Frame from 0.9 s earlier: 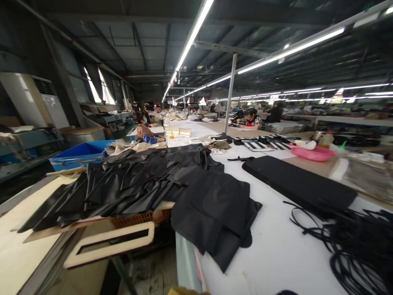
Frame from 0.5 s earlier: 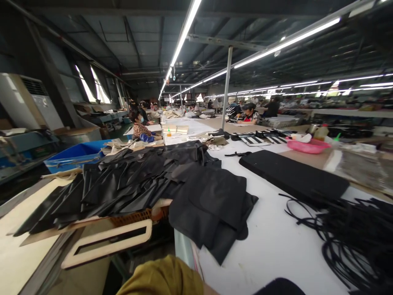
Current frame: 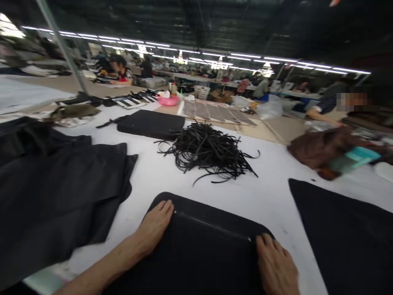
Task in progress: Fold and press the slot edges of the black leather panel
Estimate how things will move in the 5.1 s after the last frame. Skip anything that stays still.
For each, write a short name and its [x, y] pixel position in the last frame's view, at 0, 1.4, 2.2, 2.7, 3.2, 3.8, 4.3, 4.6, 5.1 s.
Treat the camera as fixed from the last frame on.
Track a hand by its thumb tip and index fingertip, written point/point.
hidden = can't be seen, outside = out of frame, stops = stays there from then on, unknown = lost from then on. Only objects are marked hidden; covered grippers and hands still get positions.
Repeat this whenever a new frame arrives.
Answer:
black leather panel with slot: [200, 258] [267, 251] [230, 262] [206, 270] [208, 266] [211, 275] [207, 270] [201, 267] [194, 270]
right hand: [268, 252]/[256, 249] [219, 213]/[217, 213] unknown

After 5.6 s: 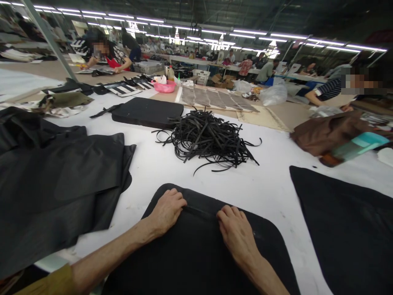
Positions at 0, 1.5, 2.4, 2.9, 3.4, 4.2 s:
left hand: [180, 207]/[185, 210] [193, 216]/[195, 219] [178, 217]/[188, 216] [176, 209]/[186, 206] [175, 210]/[185, 207] [178, 211]/[186, 207]
right hand: [224, 219]/[219, 222] [210, 220]/[203, 218] [235, 241]/[226, 231] [245, 235]/[238, 225] [267, 242]/[255, 233] [231, 231]/[220, 219]

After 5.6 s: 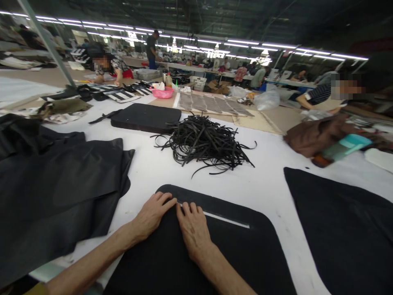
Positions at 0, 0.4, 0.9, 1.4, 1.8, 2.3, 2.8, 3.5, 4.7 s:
left hand: [163, 208]/[178, 202] [159, 208]/[177, 205] [177, 201]/[184, 204] [182, 203]/[182, 205] [181, 201]/[181, 204] [181, 199]/[184, 203] [182, 198]/[183, 203] [180, 197]/[181, 201] [180, 217]/[195, 205]
right hand: [185, 221]/[177, 204] [231, 240]/[219, 224] [191, 206]/[188, 208] [189, 204]/[186, 206] [189, 202]/[188, 202] [218, 212]/[215, 212] [229, 214]/[227, 218] stops

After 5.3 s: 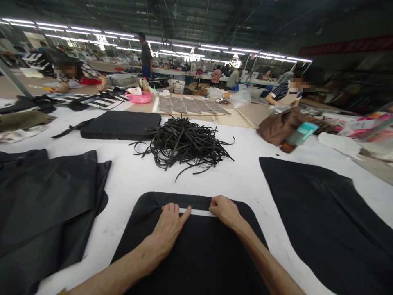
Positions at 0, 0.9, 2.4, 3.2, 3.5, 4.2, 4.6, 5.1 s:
left hand: [174, 221]/[189, 207] [198, 223]/[205, 210] [196, 225]/[207, 211] [204, 223]/[212, 212] [212, 222]/[221, 211] [213, 222]/[227, 212] [217, 229]/[227, 212] [170, 239]/[171, 218]
right hand: [215, 209]/[212, 211] [214, 209]/[212, 212] [220, 211]/[216, 207] [228, 209]/[227, 212] [229, 209]/[227, 210] [234, 213]/[235, 214] [235, 212]/[237, 214] [218, 207]/[220, 211]

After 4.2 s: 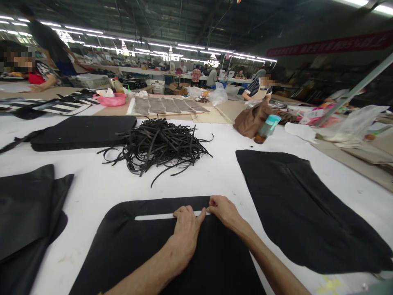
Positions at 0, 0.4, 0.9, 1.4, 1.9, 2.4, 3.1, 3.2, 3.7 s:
black leather panel with slot: [168, 256] [170, 260] [158, 264] [154, 262] [153, 258] [154, 259] [156, 261] [156, 261] [171, 261]
left hand: [190, 223]/[204, 210] [194, 229]/[204, 209] [142, 252]/[142, 229] [141, 262]/[141, 232] [141, 261]/[141, 232] [140, 263]/[140, 232] [134, 262]/[140, 231] [127, 250]/[130, 225] [150, 253]/[155, 218]
right hand: [211, 210]/[212, 210] [212, 208]/[214, 209] [193, 206]/[196, 210] [133, 209]/[136, 210] [138, 215]/[136, 215] [138, 214]/[140, 212] [155, 219]/[151, 211] [162, 234]/[158, 216] [165, 243]/[164, 217]

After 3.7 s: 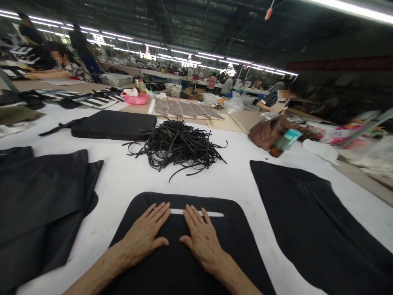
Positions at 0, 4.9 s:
black leather panel with slot: [187, 254] [311, 181]
right hand: [182, 236]/[182, 212] [316, 137]/[310, 139]

